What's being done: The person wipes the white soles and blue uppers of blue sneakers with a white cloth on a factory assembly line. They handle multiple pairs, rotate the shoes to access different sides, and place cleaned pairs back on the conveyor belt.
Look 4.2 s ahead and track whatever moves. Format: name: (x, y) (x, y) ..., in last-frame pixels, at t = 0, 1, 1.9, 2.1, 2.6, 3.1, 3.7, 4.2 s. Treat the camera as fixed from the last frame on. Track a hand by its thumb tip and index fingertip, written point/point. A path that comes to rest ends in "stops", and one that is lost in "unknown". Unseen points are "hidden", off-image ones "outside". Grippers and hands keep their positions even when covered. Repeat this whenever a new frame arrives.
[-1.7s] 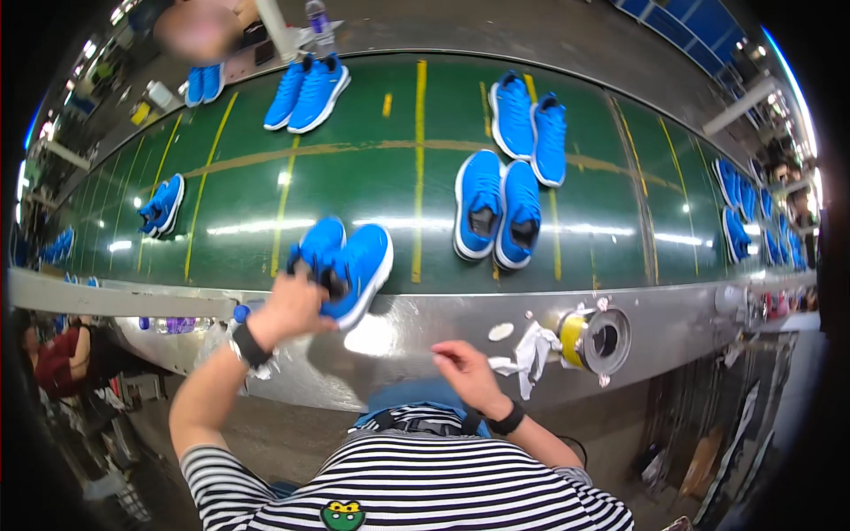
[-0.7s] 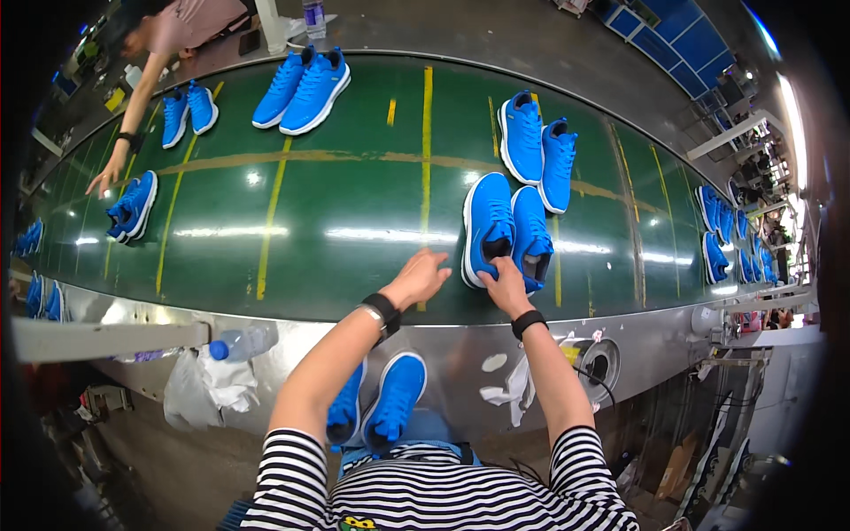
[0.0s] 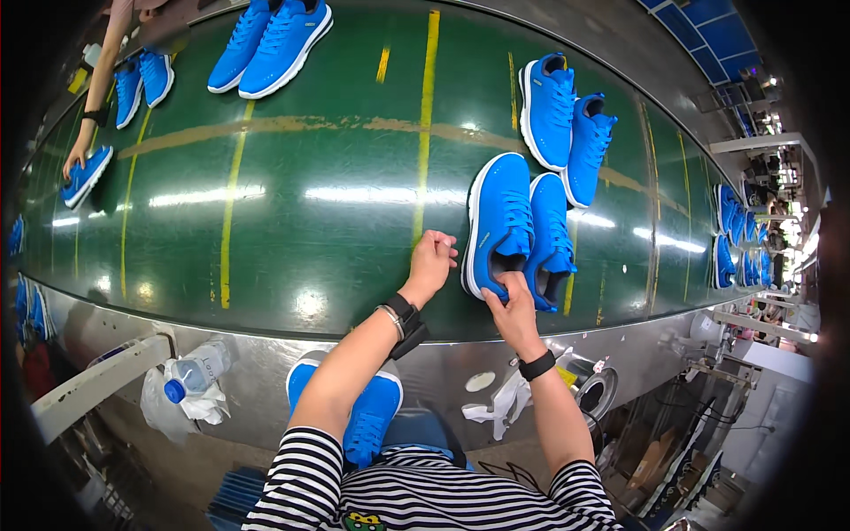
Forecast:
blue sneaker with white sole: (305, 382) (305, 382) (305, 382) (305, 382) (305, 382) (305, 382) (286, 385) (275, 392)
blue sneaker with white sole: (372, 416) (372, 416) (372, 416) (372, 416) (372, 416) (329, 413) (321, 408) (321, 408)
blue sneaker with white sole and logo: (499, 226) (501, 227) (502, 227) (503, 227) (507, 230) (507, 230) (515, 226) (515, 236)
left hand: (449, 238)/(452, 242) (469, 234)/(464, 238) (450, 213)/(449, 218) (400, 202)/(405, 209) (253, 401)/(251, 397) (240, 464)/(233, 440) (291, 413)/(270, 375) (280, 415)/(261, 383)
right hand: (486, 292)/(498, 282) (489, 293)/(501, 286) (494, 295)/(505, 288) (494, 290)/(505, 283) (482, 328)/(497, 309) (352, 449)/(374, 408) (488, 279)/(516, 263) (488, 307)/(505, 309)

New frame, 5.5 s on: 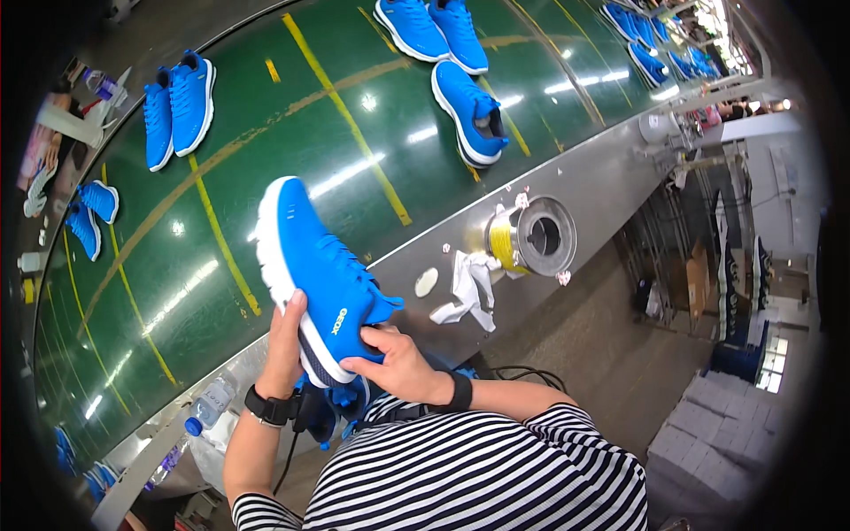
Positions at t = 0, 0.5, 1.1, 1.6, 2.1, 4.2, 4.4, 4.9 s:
blue sneaker with white sole and logo: (319, 279) (374, 353) (399, 361) (400, 363) (398, 363) (402, 359) (401, 361) (394, 330)
small white cloth: (448, 313) (439, 315) (390, 287) (386, 297) (561, 239) (399, 298) (399, 281) (435, 297)
left hand: (294, 296)/(303, 277) (356, 337)/(368, 336) (391, 347)/(381, 336) (390, 349)/(383, 339) (385, 349)/(381, 339) (397, 350)/(383, 332) (399, 349)/(383, 333) (388, 341)/(371, 315)
right hand: (355, 362)/(364, 348) (446, 317)/(446, 311) (387, 293)/(388, 287) (387, 293)/(388, 288) (563, 237)/(563, 232) (393, 296)/(393, 293) (396, 281)/(396, 282) (431, 295)/(427, 292)

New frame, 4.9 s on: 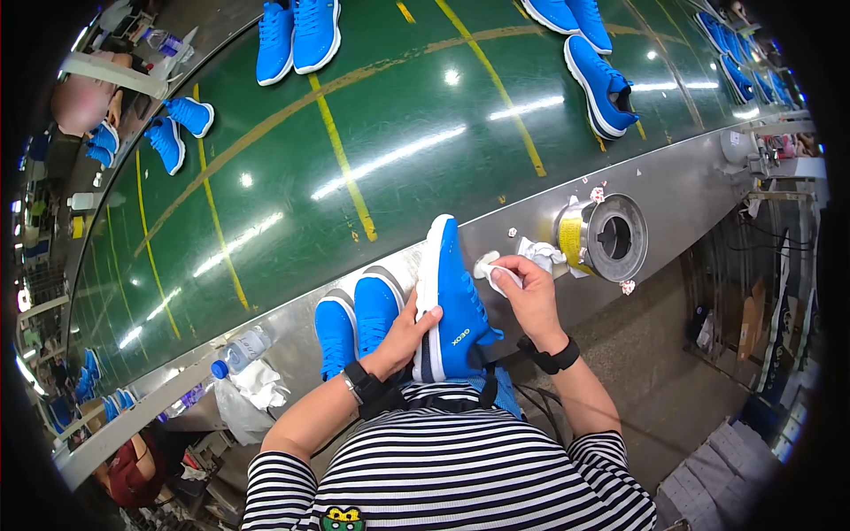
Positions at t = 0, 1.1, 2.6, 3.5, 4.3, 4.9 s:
blue sneaker with white sole and logo: (449, 303) (442, 303) (434, 307) (430, 309) (431, 308) (429, 302)
small white cloth: (497, 275) (439, 268) (437, 283) (435, 276) (438, 274) (461, 319)
left hand: (441, 312)/(428, 284) (438, 324)/(422, 288) (433, 329)/(411, 292) (429, 330)/(412, 290) (431, 328)/(411, 290) (426, 325)/(418, 287)
right hand: (493, 272)/(490, 268) (439, 268)/(434, 259) (431, 280)/(431, 278) (426, 273)/(429, 271) (426, 268)/(429, 266) (448, 321)/(447, 314)

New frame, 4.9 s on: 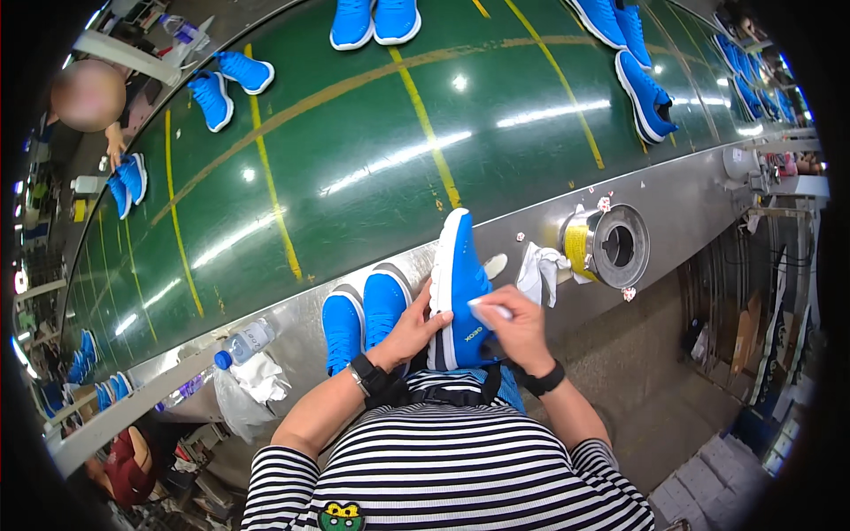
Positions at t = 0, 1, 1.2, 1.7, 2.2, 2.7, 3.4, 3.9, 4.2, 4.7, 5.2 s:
blue sneaker with white sole and logo: (460, 292) (502, 219) (510, 182) (477, 290) (485, 290) (485, 290) (485, 290) (485, 290) (485, 290) (485, 283) (484, 283)
small white cloth: (491, 309) (616, 332) (653, 316) (534, 295) (361, 329) (317, 320) (320, 325) (499, 269) (489, 243) (481, 244) (485, 254)
clear plastic bottle with blue cap: (244, 344) (244, 344) (244, 344) (244, 344) (253, 340) (228, 340) (228, 354) (260, 342) stops
left hand: (452, 316)/(442, 280) (472, 220)/(480, 209) (479, 188)/(481, 180) (458, 308)/(425, 283) (281, 335)/(237, 347) (265, 330)/(255, 300) (255, 333)/(265, 302) (260, 332)/(234, 328) (273, 359)/(246, 359) (489, 311)/(454, 271) (488, 314)/(457, 274)
right hand: (479, 311)/(478, 304) (620, 323)/(620, 319) (654, 309)/(651, 306) (542, 281)/(530, 271) (353, 314)/(344, 310) (311, 304)/(305, 299) (311, 310)/(303, 308) (497, 266)/(495, 259) (485, 241)/(486, 232) (479, 241)/(480, 240) (482, 249)/(483, 248)

